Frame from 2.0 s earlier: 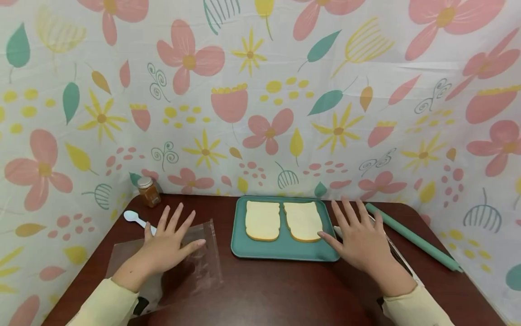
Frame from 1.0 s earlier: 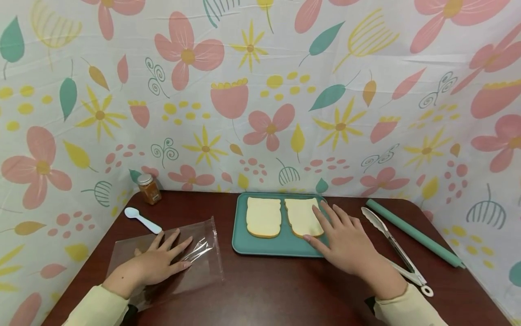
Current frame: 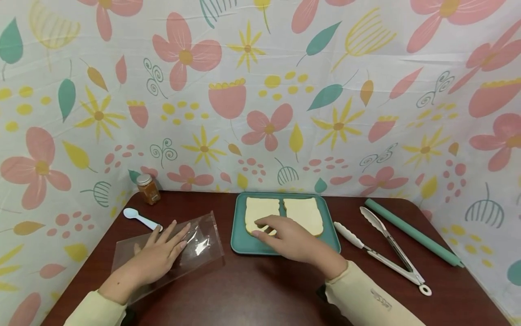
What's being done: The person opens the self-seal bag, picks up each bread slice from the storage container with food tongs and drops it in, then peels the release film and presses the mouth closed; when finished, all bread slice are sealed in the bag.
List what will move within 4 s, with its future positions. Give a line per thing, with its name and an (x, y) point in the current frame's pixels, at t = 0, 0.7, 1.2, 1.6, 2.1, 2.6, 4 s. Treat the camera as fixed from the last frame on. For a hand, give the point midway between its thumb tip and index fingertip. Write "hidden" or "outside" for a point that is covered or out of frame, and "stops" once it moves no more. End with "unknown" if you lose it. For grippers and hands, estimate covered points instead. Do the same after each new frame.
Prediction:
clear plastic self-seal bag: (171, 254) (172, 253) (179, 243) (181, 241) (176, 250) (177, 249) (180, 245)
left hand: (198, 234) (202, 233) (207, 226) (185, 239) (174, 233) (172, 232) (208, 222)
right hand: (261, 229) (217, 228) (212, 224) (213, 227) (213, 236) (210, 234) (209, 225)

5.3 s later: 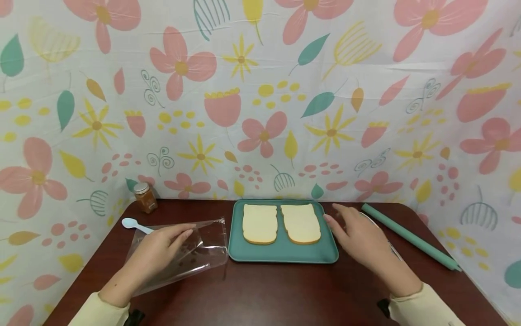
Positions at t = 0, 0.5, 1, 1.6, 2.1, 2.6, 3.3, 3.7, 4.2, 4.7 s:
white and steel food tongs: (389, 250) (389, 250) (389, 250) (378, 252) (378, 252) (377, 251) (377, 251) (376, 250) (378, 242) (351, 230)
right hand: (336, 211) (371, 221) (383, 236) (385, 244) (386, 246) (384, 245) (383, 251) (384, 249) (385, 242) (361, 226)

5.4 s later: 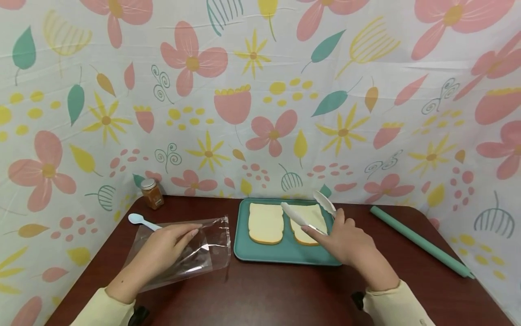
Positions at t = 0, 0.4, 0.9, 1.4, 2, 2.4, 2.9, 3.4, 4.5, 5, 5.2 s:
white and steel food tongs: (327, 231) (307, 229) (287, 230) (276, 240) (278, 248) (278, 248) (278, 250) (279, 249) (285, 246) (289, 246) (290, 245)
right hand: (332, 220) (314, 218) (295, 227) (284, 240) (286, 244) (286, 246) (286, 249) (287, 247) (293, 242) (296, 241) (297, 240)

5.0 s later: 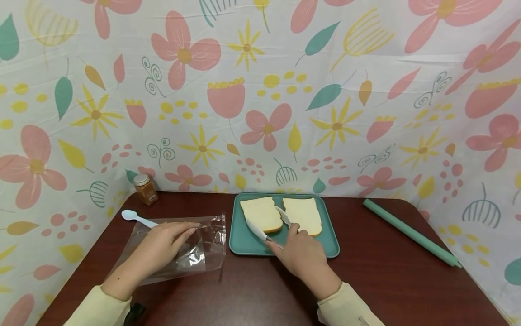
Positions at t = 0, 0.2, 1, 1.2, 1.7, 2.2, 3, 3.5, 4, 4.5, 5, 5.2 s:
white and steel food tongs: (284, 239) (285, 238) (291, 242) (294, 244) (298, 250) (303, 252) (299, 251) (293, 246) (287, 243) (283, 242) (278, 240) (277, 240)
slice of white bread: (261, 215) (262, 213) (259, 215) (259, 217) (258, 223) (258, 229) (248, 246) (240, 249) (235, 249) (230, 249) (226, 247) (223, 247)
right hand: (291, 234) (292, 233) (297, 239) (299, 242) (303, 247) (307, 249) (300, 250) (291, 247) (285, 244) (280, 243) (276, 241) (274, 241)

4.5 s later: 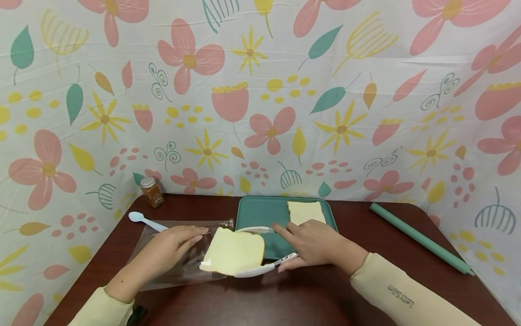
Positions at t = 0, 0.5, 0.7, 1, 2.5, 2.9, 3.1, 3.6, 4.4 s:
white and steel food tongs: (287, 246) (282, 244) (280, 244) (277, 245) (257, 244) (252, 245) (248, 244) (241, 245) (229, 247)
slice of white bread: (234, 252) (229, 250) (227, 250) (223, 252) (204, 252) (200, 252) (196, 252) (192, 252) (186, 254)
right hand: (284, 247) (279, 245) (278, 244) (274, 244) (255, 244) (251, 246) (251, 249) (247, 250) (237, 255)

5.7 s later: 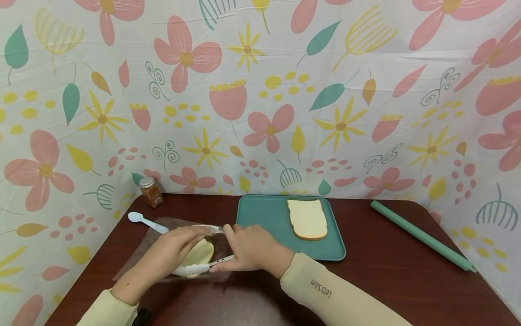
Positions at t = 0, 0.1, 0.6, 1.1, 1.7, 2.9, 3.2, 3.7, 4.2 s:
white and steel food tongs: (224, 245) (224, 245) (225, 246) (229, 246) (244, 249) (298, 238) (310, 234) (320, 234) (325, 239)
right hand: (232, 255) (232, 255) (233, 256) (235, 254) (251, 257) (305, 242) (313, 232) (330, 238) (335, 240)

